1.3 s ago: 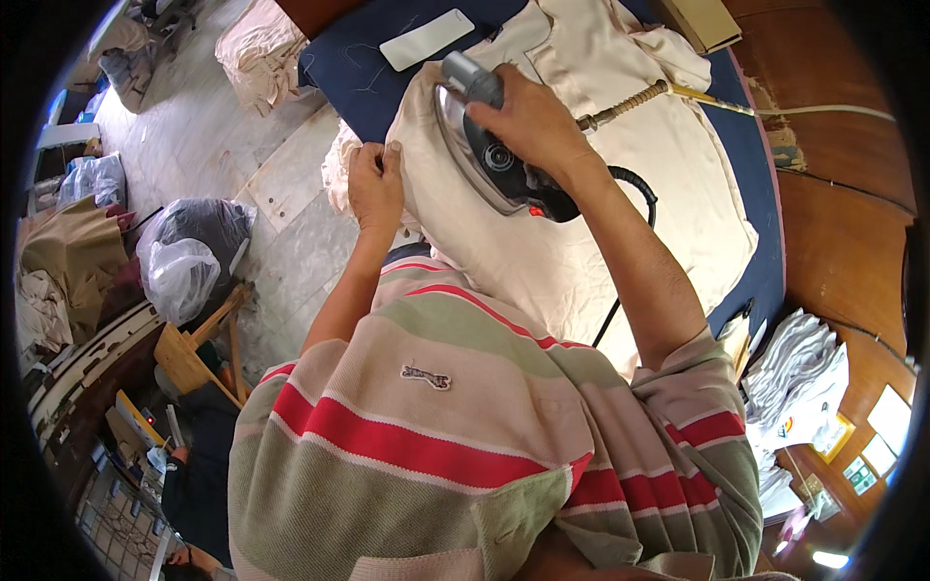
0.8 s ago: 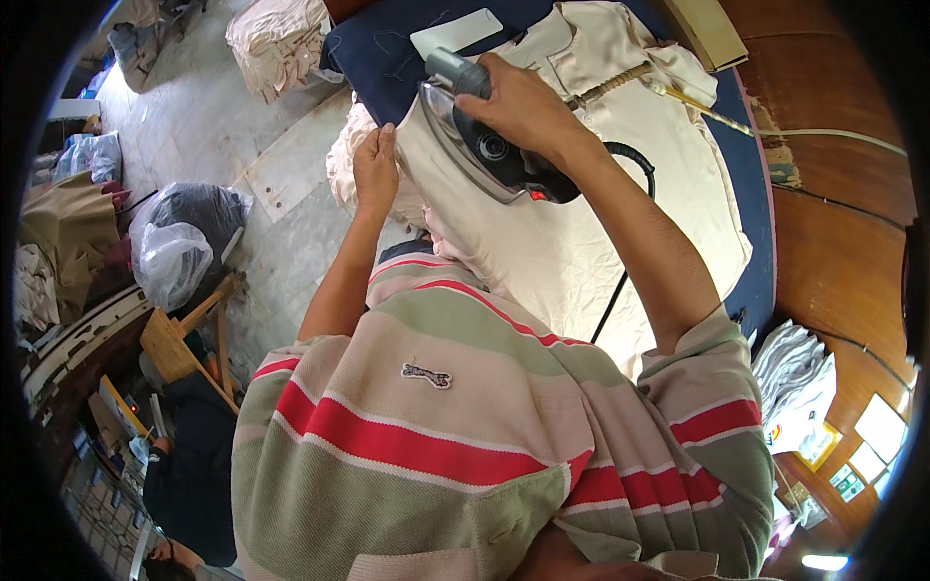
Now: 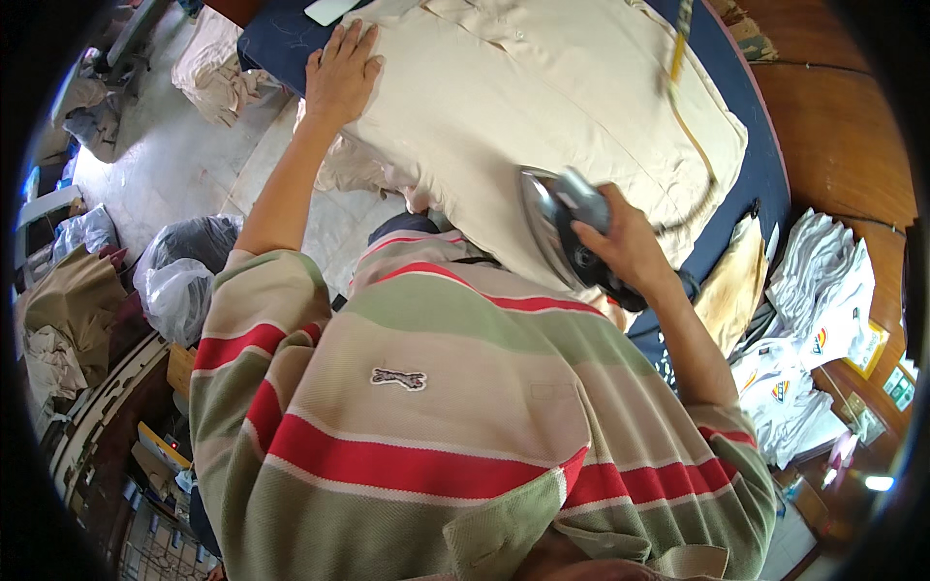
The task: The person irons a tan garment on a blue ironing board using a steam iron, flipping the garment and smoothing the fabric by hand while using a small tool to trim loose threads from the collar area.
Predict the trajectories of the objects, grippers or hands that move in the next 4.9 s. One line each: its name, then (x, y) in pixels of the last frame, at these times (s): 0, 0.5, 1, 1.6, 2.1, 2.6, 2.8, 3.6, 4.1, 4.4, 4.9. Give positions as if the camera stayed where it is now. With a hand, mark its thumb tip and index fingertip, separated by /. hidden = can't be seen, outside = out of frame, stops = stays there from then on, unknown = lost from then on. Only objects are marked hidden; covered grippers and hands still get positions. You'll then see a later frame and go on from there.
black and silver steam iron: (577, 240) (523, 139) (450, 50) (433, 36) (455, 86) (583, 37) outside outside outside outside outside
tan buttoned shirt: (538, 123) (545, 79) (508, 65) (513, 56) (513, 56) (513, 56) (513, 56) (510, 63) (516, 76) (513, 79) (515, 88)
white rectangular tag: (330, 9) (330, 9) outside outside stops
left hand: (377, 59)/(373, 28) (357, 24)/(343, 22) (348, 22)/(340, 15) outside (350, 28)/(344, 19) (401, 24)/(401, 10) (395, 19)/(397, 5) (560, 79)/(561, 73) (555, 89)/(560, 81) stops
right hand: (577, 220)/(593, 192) (512, 97)/(537, 82) (427, 12)/(456, 5) outside (436, 56)/(462, 40) outside/(593, 2) outside outside outside outside (423, 3)/outside

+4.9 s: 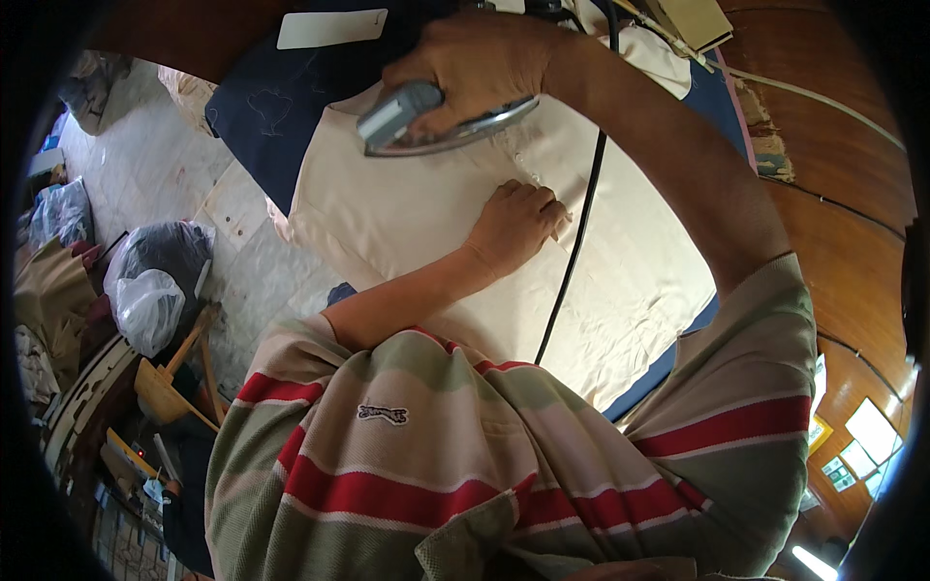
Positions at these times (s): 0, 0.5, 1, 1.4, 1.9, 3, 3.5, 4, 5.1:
black and silver steam iron: (450, 113) (540, 102) (592, 176) (612, 196) (606, 278) (511, 238) (500, 246) (480, 235) (499, 275)
tan buttoned shirt: (509, 211) (528, 204) stops
left hand: (548, 225)/(556, 214) (449, 199)/(467, 186) (454, 99)/(474, 66) (476, 91)/(497, 53) (460, 92)/(495, 64) (463, 95)/(495, 69) (467, 96)/(500, 72) stops
right hand: (422, 132)/(407, 95) (512, 73)/(535, 39) (575, 140)/(597, 131) (603, 155)/(625, 144) (613, 253)/(627, 249) (514, 217)/(540, 192) (510, 207)/(537, 201) (497, 191)/(523, 191) (508, 257)/(534, 239)

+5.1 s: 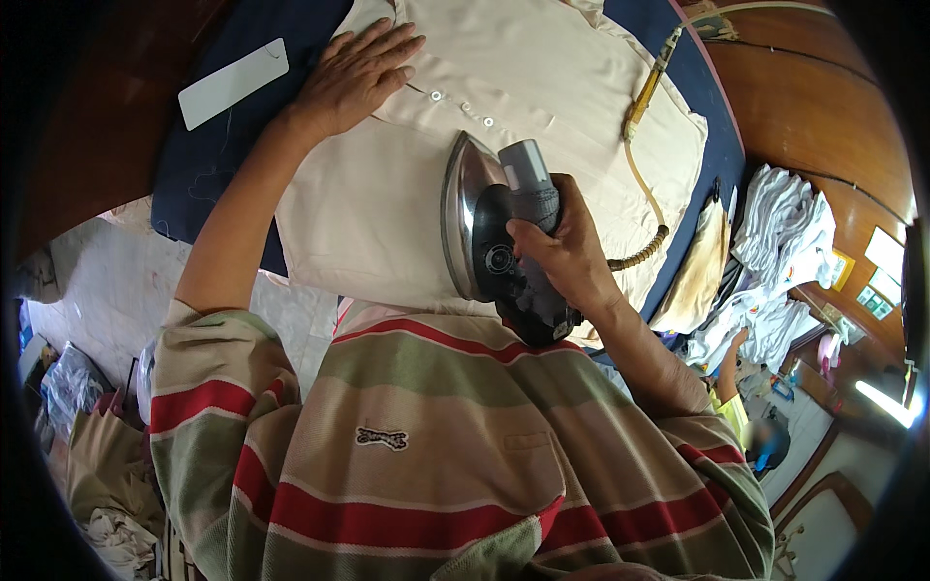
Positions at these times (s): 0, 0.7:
left hand: (398, 74)/(417, 36) (399, 106)/(425, 52)

